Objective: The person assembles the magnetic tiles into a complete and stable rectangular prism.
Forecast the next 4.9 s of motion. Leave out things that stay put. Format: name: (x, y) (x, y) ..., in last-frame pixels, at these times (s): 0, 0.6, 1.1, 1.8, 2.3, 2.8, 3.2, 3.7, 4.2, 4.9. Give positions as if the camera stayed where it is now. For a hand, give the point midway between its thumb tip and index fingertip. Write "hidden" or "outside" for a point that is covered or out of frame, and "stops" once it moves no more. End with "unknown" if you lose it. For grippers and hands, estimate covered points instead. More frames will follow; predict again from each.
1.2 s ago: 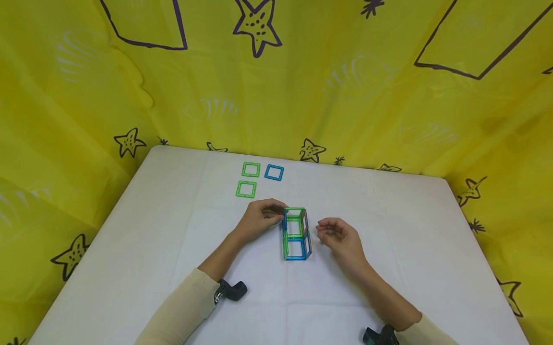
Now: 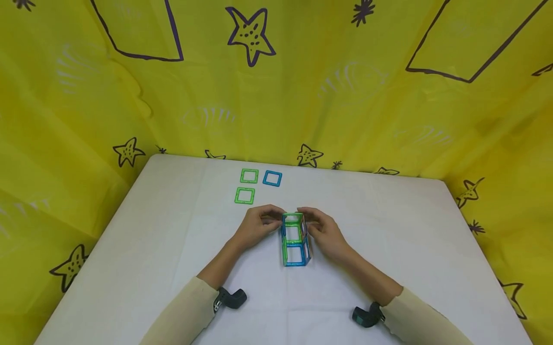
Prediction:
multicolored magnetic tile box frame: (296, 239) (295, 240) (296, 241) (298, 243) (299, 243) (302, 237) (305, 227) (309, 223) stops
left hand: (287, 219) (288, 219) (289, 219) (288, 219) (288, 219) (288, 217) (285, 213) (271, 199) (256, 194) (254, 206)
right hand: (307, 218) (307, 221) (315, 228) (319, 234) (312, 234) (318, 233) (323, 227) (327, 225) stops

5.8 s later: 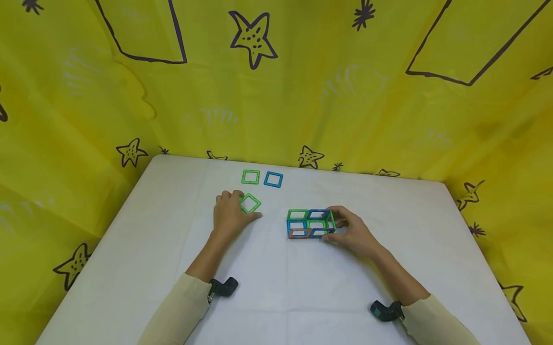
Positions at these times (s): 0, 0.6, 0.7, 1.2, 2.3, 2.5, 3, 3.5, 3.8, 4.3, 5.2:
green square magnetic tile: (250, 203) (253, 205) (254, 205) (252, 201) (267, 212) (271, 213) (277, 218) (282, 219) (284, 219) stops
left hand: (255, 205) (256, 205) (257, 205) (257, 204) (273, 214) (276, 216) (283, 220) (287, 221) (289, 222) stops

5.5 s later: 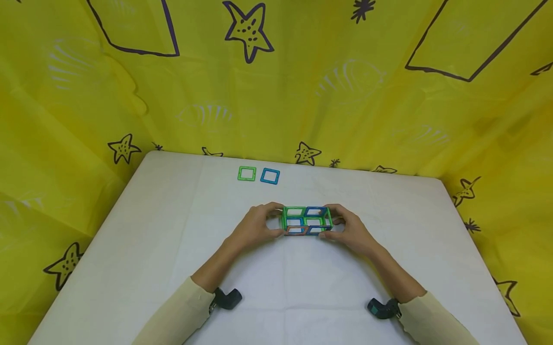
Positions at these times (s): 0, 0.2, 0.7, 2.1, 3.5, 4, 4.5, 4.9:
green square magnetic tile: (246, 173) (246, 173) (246, 173) (246, 173) (246, 173) (246, 173) (248, 175) (251, 185)
left hand: (289, 221) (290, 221) (290, 220) (289, 220) (268, 198) (256, 185) (253, 184) (256, 190)

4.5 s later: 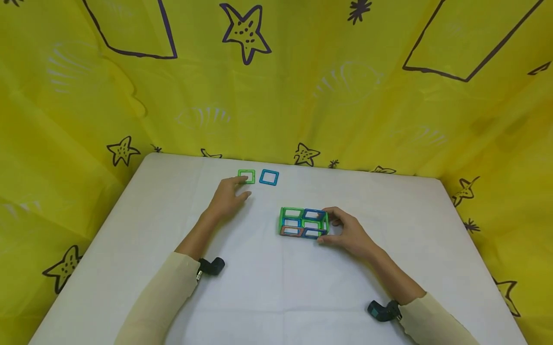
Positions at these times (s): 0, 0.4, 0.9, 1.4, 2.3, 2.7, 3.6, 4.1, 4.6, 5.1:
green square magnetic tile: (246, 176) (249, 186) (248, 186) (246, 186) (252, 188) (261, 192) (279, 203) (288, 209) (292, 213) (293, 215)
left hand: (252, 185) (255, 191) (252, 186) (252, 186) (258, 186) (267, 192) (286, 204) (294, 211) (298, 215) (300, 217)

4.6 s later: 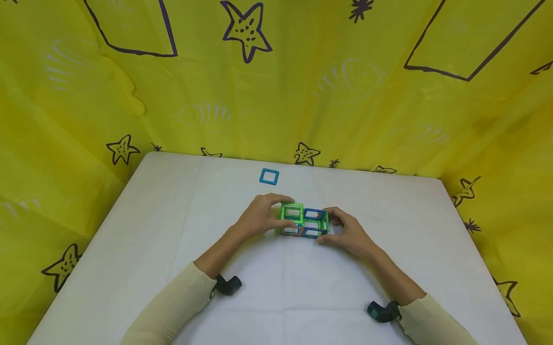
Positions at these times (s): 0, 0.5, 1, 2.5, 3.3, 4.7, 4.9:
left hand: (299, 214) (301, 216) (301, 217) (300, 217) (300, 217) (276, 187) (273, 182)

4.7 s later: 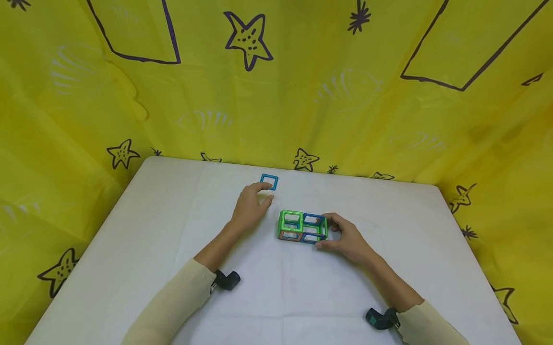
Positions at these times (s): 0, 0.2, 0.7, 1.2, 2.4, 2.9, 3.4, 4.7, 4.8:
blue square magnetic tile: (269, 182) (269, 182) (269, 182) (268, 181) (270, 182) (269, 180) (270, 179) (302, 195) (303, 196)
left hand: (276, 192) (272, 187) (268, 184) (270, 182) (272, 184) (271, 181) (272, 180) (304, 195) (305, 197)

